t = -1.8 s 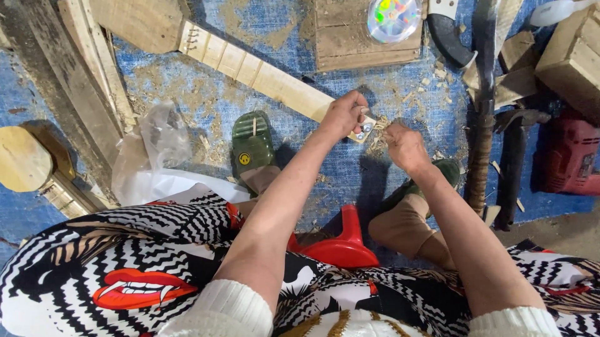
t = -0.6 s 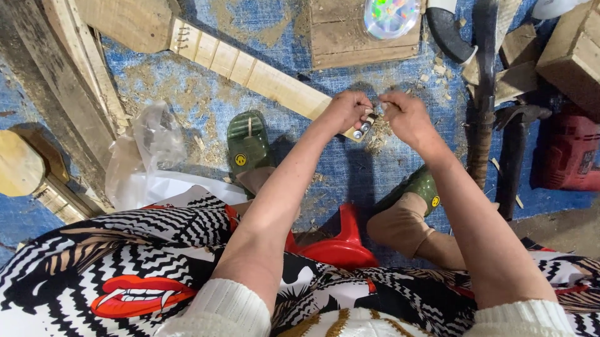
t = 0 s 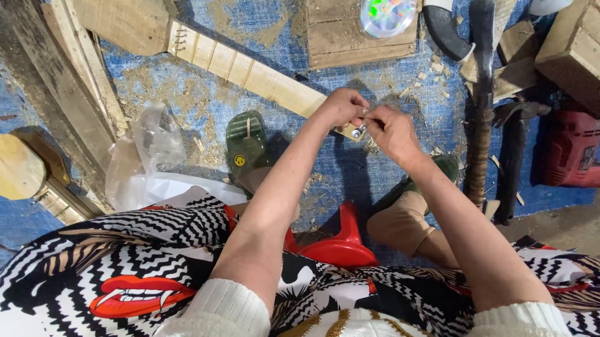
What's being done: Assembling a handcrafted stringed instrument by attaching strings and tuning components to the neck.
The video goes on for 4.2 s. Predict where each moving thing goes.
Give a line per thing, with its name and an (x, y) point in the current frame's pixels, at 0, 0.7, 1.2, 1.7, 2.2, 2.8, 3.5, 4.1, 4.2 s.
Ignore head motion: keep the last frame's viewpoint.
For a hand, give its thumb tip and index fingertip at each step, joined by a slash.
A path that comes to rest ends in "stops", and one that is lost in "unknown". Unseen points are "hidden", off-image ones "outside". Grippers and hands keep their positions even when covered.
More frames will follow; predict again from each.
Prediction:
wooden stringed instrument with pale fretted neck: (228, 64) (231, 64) (232, 62) (233, 63) (228, 63) (194, 69) (202, 63) stops
left hand: (365, 112)/(367, 110) (367, 111)/(367, 111) (364, 108)/(367, 108) (362, 108)/(366, 104) (356, 115)/(361, 111) (253, 104)/(253, 110) (191, 72)/(202, 77) (205, 65)/(208, 69) (198, 66)/(201, 67)
right hand: (368, 121)/(365, 116) (371, 113)/(367, 109) (363, 113)/(364, 108) (380, 117)/(376, 113) (383, 133)/(380, 132) (407, 120)/(404, 113) (288, 122)/(287, 80) (290, 120)/(290, 84) (288, 127)/(289, 91)

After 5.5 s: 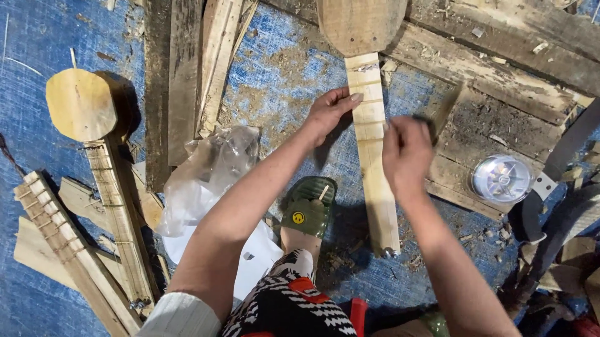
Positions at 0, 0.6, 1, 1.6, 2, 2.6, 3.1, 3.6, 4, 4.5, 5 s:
clear plastic spool of fishing line: (502, 179) (502, 179) (502, 179) (502, 179) (502, 179) (502, 179) (504, 179) (511, 178) outside outside outside
left hand: (359, 94)/(353, 91) (347, 105)/(342, 103) (341, 113)/(336, 109) (332, 162)/(334, 155) (353, 218)/(346, 222) (348, 217)/(344, 220) (351, 218)/(346, 215) (351, 219)/(348, 218) (491, 240)/(513, 204) unknown
right hand: (386, 128)/(388, 121) (379, 69)/(382, 62) (379, 70)/(380, 64) (412, 110)/(408, 119) (402, 210)/(397, 205) (526, 196)/(530, 201) (517, 180)/(547, 185) (485, 181)/(546, 171) outside unknown

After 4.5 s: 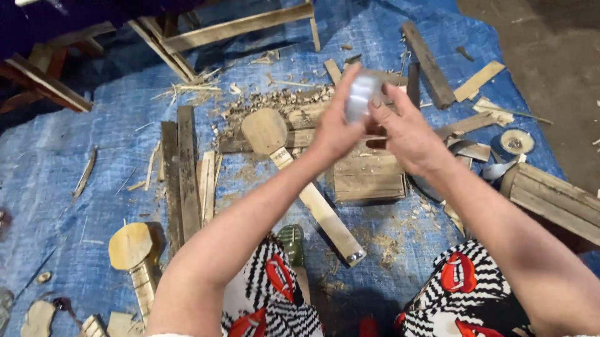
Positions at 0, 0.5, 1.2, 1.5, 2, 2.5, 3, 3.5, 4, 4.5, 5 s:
clear plastic spool of fishing line: (364, 96) (363, 101) (342, 85) (367, 100) (336, 103) (328, 100) (316, 101) (316, 107) (380, 128) (393, 144) (436, 141)
left hand: (374, 122)/(360, 60) (356, 92)/(350, 77) (327, 73)/(330, 68) (349, 81)/(366, 75) (325, 85)/(334, 79) (320, 84)/(323, 84) (309, 85)/(309, 77) (304, 92)/(307, 83) (372, 111)/(371, 100) (389, 126)/(396, 135) (404, 165)/(382, 76)
right hand: (369, 101)/(365, 86) (410, 92)/(413, 81) (403, 128)/(404, 100) (358, 150)/(358, 130) (475, 93)/(474, 102) (531, 97)/(533, 111) (557, 109)/(568, 122) (548, 129)/(554, 120) (396, 126)/(411, 94) (388, 150)/(380, 119) (459, 118)/(426, 105)

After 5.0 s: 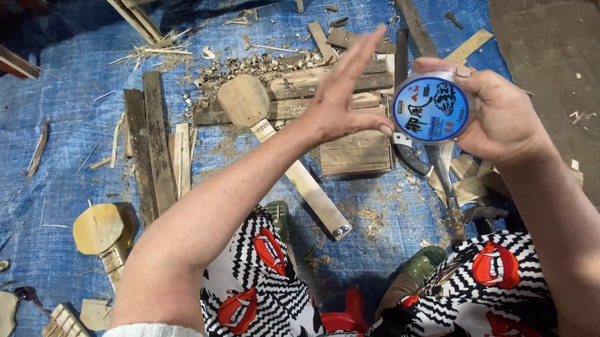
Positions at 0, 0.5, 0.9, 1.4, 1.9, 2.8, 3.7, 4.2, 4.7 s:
clear plastic spool of fishing line: (432, 109) (415, 114) (403, 140) (407, 156) (514, 124) (494, 64) (452, 75) (393, 149) (393, 146)
left hand: (399, 135)/(379, 30) (401, 118)/(401, 90) (395, 137)/(384, 126) (390, 138)/(388, 118) (289, 134)/(284, 136) (326, 161)/(323, 164) (426, 223)/(405, 220) (386, 80)/(389, 91) (364, 119)/(363, 134)
right hand: (460, 81)/(423, 67) (440, 95)/(424, 65) (399, 118)/(394, 111) (395, 109)/(400, 125) (496, 78)/(491, 81) (529, 56)/(490, 34) (477, 47)/(461, 53) (396, 113)/(381, 136) (405, 115)/(399, 124)

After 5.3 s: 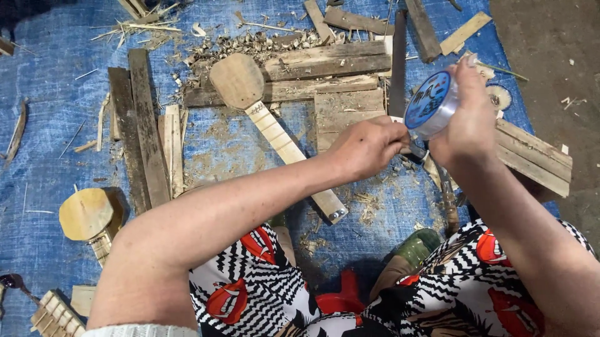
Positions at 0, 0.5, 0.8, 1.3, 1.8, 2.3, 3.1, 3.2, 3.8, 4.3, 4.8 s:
clear plastic spool of fishing line: (432, 103) (349, 156) (215, 120) (318, 191) (354, 225) (367, 224) (300, 82) stops
left hand: (402, 148)/(406, 144) (387, 111)/(384, 111) (345, 96)/(336, 105) (240, 104)/(238, 107) (246, 99)/(241, 100) (244, 97)/(245, 98) (237, 107)/(241, 106) (251, 108)/(254, 105) (275, 116)/(275, 114) (310, 135)/(307, 114) (289, 116)/(289, 110)
right hand: (468, 59)/(442, 69) (379, 106)/(370, 109) (354, 132)/(343, 135) (358, 206)/(353, 216) (372, 237)/(372, 242) (379, 238)/(378, 247) (337, 123)/(343, 115) (334, 124)/(341, 109) (293, 151)/(294, 137) (319, 141)/(311, 139) (322, 136)/(312, 127)

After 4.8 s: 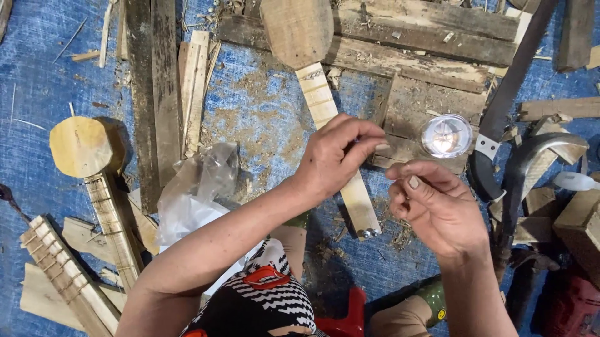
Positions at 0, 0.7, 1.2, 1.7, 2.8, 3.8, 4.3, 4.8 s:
left hand: (379, 140)/(382, 131) (385, 161)/(391, 150) (372, 149)/(382, 144) (377, 153)/(387, 156) (372, 172)/(377, 174) (381, 177)/(382, 179) (384, 185)/(388, 188) (384, 186)/(380, 192)
right hand: (413, 182)/(406, 166) (399, 164)/(398, 159) (389, 165)/(388, 157) (398, 168)/(393, 166) (384, 169)/(382, 168) (409, 186)/(412, 200) (404, 189)/(405, 176) (402, 187)/(394, 175)

